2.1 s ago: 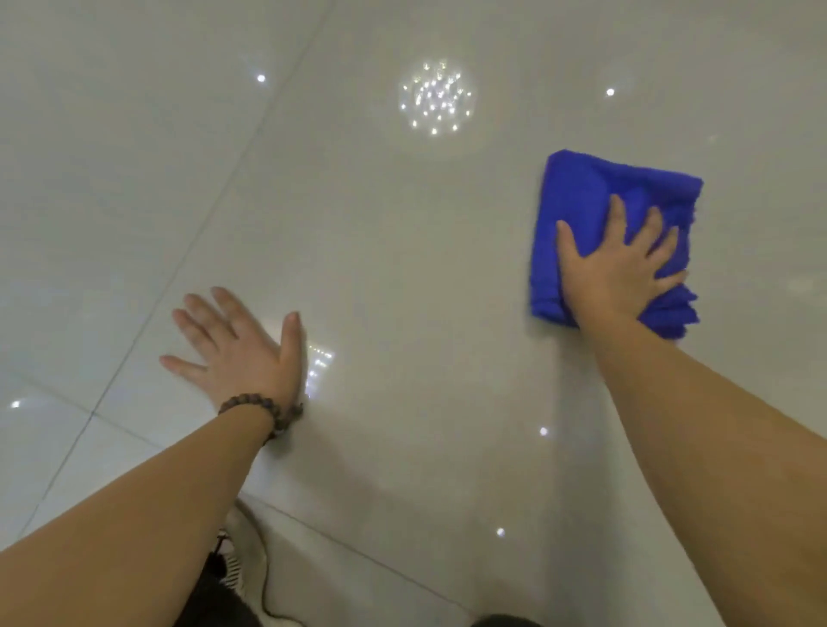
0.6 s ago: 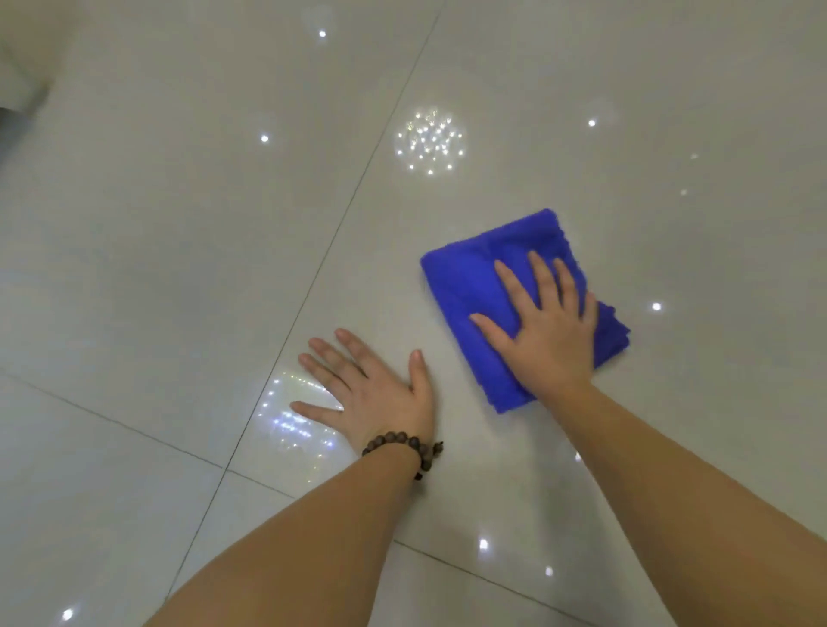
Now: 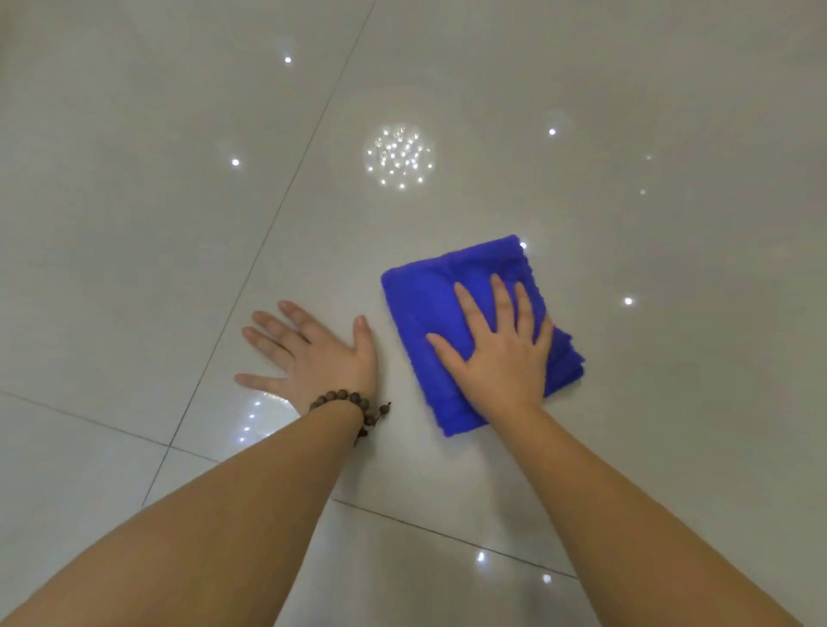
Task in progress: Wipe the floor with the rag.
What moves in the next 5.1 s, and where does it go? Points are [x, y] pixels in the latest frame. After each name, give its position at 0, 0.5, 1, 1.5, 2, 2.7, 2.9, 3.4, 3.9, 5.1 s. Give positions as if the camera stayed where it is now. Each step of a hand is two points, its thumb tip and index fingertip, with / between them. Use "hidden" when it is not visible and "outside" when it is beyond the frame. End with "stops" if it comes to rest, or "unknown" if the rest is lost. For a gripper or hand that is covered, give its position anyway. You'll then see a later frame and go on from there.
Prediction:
blue rag: [476, 334] [532, 423] [736, 571] [709, 464] [762, 435] [705, 540] outside outside [537, 574] [177, 488]
left hand: [355, 320]/[281, 307] [365, 324]/[293, 305] [558, 544]/[485, 476] [563, 545]/[486, 477] [565, 546]/[489, 478] [562, 547]/[487, 477] [567, 549]/[488, 479] [566, 552]/[489, 476] [330, 583]/[238, 549] [215, 596]/[141, 588]
right hand: [429, 341]/[458, 295] [489, 426]/[519, 376] [681, 552]/[727, 511] [668, 451]/[712, 413] [704, 411]/[767, 393] [649, 553]/[683, 504] outside outside [483, 591]/[500, 504] [133, 541]/[128, 450]

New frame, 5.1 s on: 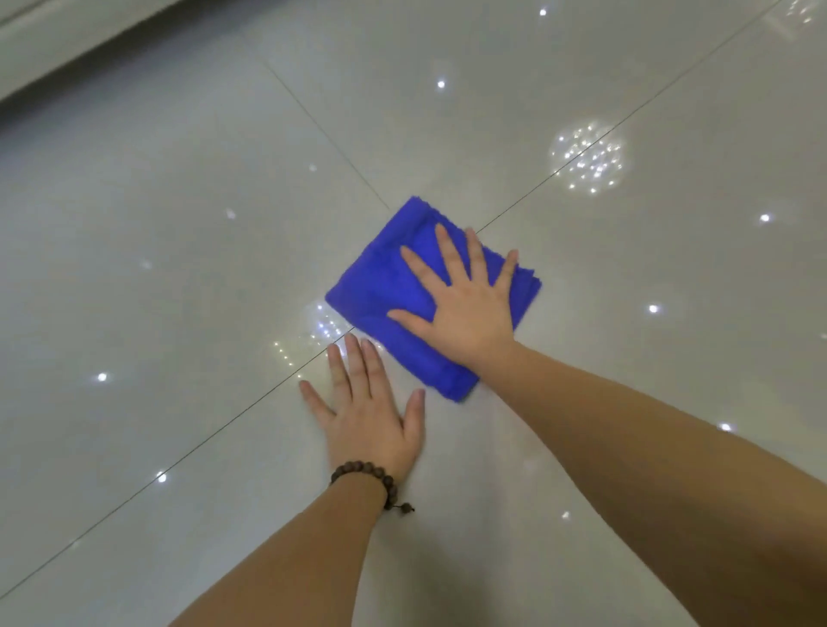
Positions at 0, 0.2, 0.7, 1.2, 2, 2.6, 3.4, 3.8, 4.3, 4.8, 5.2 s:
blue rag: [433, 296] [570, 274] [645, 359] [601, 353] [572, 566] outside outside outside outside outside outside
left hand: [410, 388]/[360, 348] [411, 388]/[360, 346] [412, 391]/[361, 346] [405, 394]/[356, 344] [428, 406]/[366, 346] outside outside outside outside outside/[516, 624] outside
right hand: [392, 311]/[413, 247] [528, 267]/[572, 223] [605, 326]/[668, 313] [562, 327]/[627, 309] [536, 537]/[619, 528] outside outside outside outside outside outside

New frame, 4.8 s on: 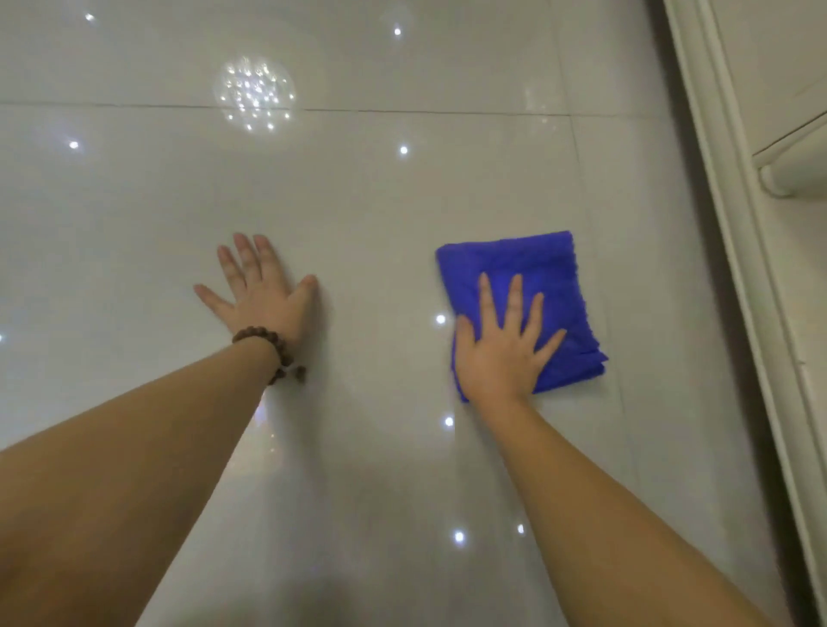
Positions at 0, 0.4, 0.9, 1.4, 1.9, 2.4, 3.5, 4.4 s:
blue rag: [517, 314] [562, 357] [311, 455] [240, 435] [98, 480] outside outside [152, 333]
left hand: [306, 273]/[258, 238] [232, 464]/[162, 428] [157, 536]/[51, 531] [154, 534]/[51, 525] outside outside outside outside
right hand: [465, 316]/[490, 279] [515, 370]/[532, 325] [272, 536]/[267, 469] [215, 500]/[197, 440] [93, 552]/[53, 504] outside outside [112, 383]/[133, 317]

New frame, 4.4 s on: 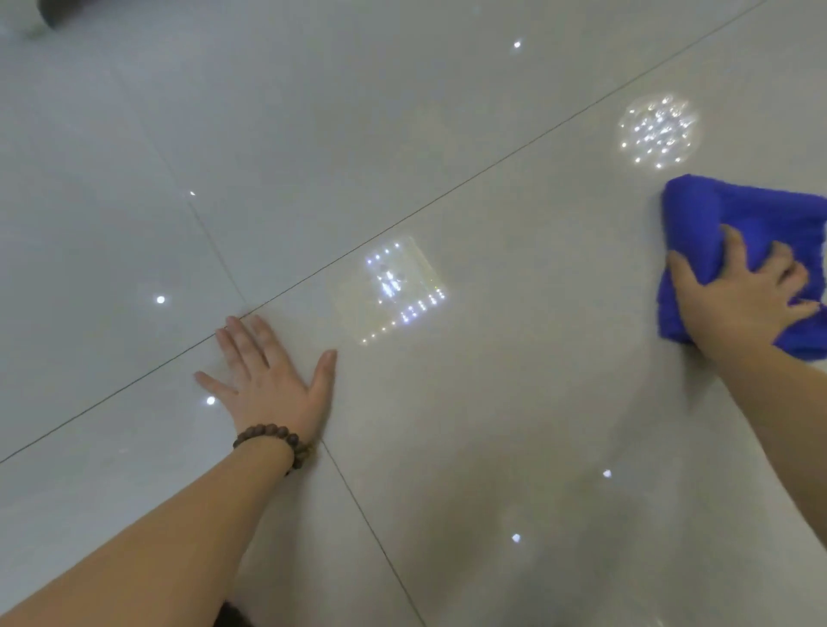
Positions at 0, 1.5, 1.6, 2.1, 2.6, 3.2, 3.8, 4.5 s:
blue rag: [747, 266] [537, 366] [537, 367] [434, 302] [504, 398] [501, 372] [633, 410] outside
left hand: [327, 348]/[251, 319] [314, 355]/[252, 324] [314, 354]/[252, 324] [314, 355]/[254, 324] [312, 355]/[252, 323] [313, 356]/[253, 324] [314, 355]/[254, 325] [520, 592]/[497, 497]
right hand: [672, 260]/[726, 239] [486, 370]/[519, 334] [484, 369]/[519, 333] [391, 327]/[411, 283] [444, 390]/[489, 348] [432, 364]/[481, 322] [581, 388]/[612, 360] outside

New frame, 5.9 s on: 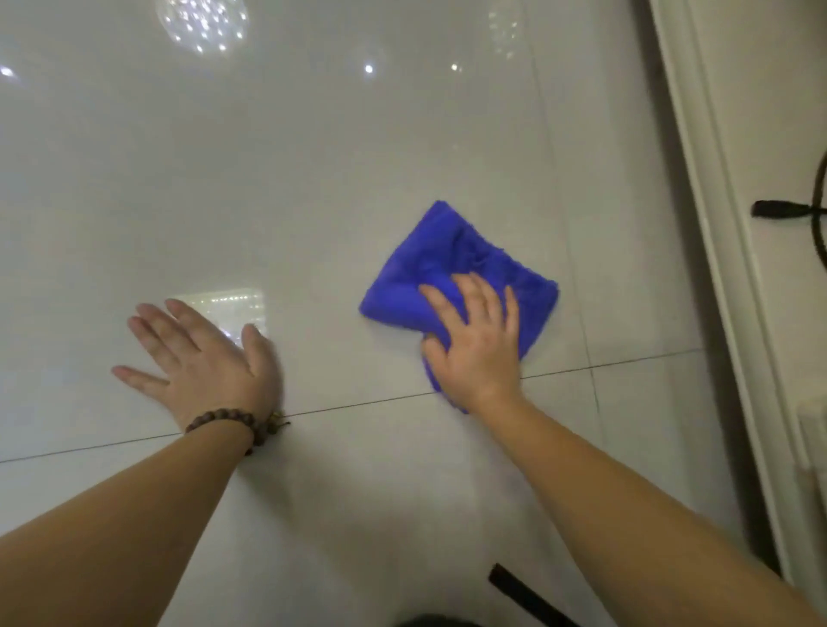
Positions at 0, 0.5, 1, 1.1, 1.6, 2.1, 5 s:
blue rag: [460, 300] [505, 333] [393, 330] [306, 341] outside outside [288, 623]
left hand: [244, 333]/[169, 310] [221, 342]/[151, 310] outside outside outside outside outside
right hand: [432, 331]/[435, 287] [474, 367]/[485, 311] [347, 382]/[354, 317] [272, 408]/[268, 341] outside outside outside/[240, 561]

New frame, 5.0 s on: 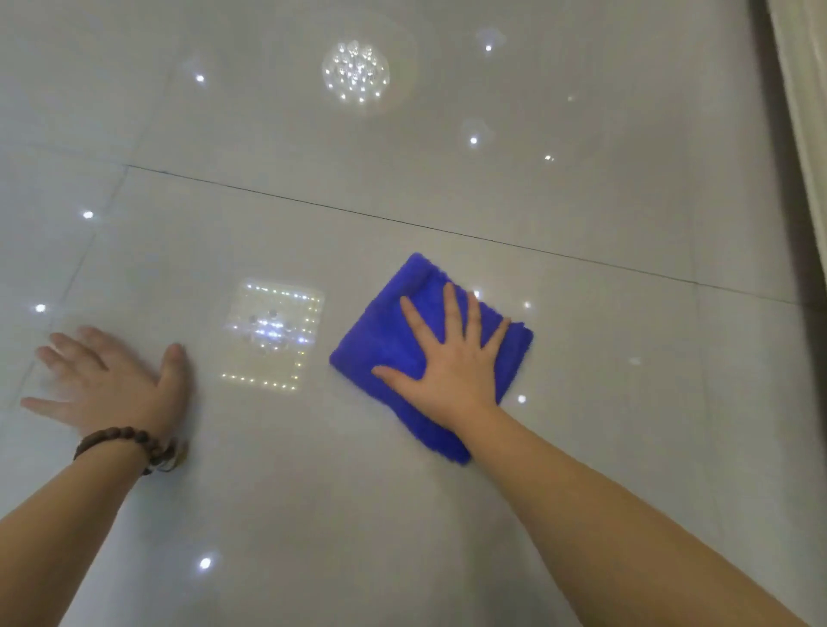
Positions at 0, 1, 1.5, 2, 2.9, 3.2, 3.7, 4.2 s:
blue rag: [432, 354] [138, 246] [408, 250] [542, 382] [648, 448] [708, 475] hidden hidden
left hand: [177, 344]/[86, 331] [119, 359]/[49, 352] [122, 360]/[49, 350] [337, 352]/[270, 317] [449, 389]/[395, 343] [534, 445]/[445, 371] unknown
right hand: [377, 368]/[408, 300] [82, 269]/[83, 215] [362, 244]/[395, 212] [502, 366]/[535, 334] [622, 425]/[647, 410] [683, 446]/[702, 423] unknown

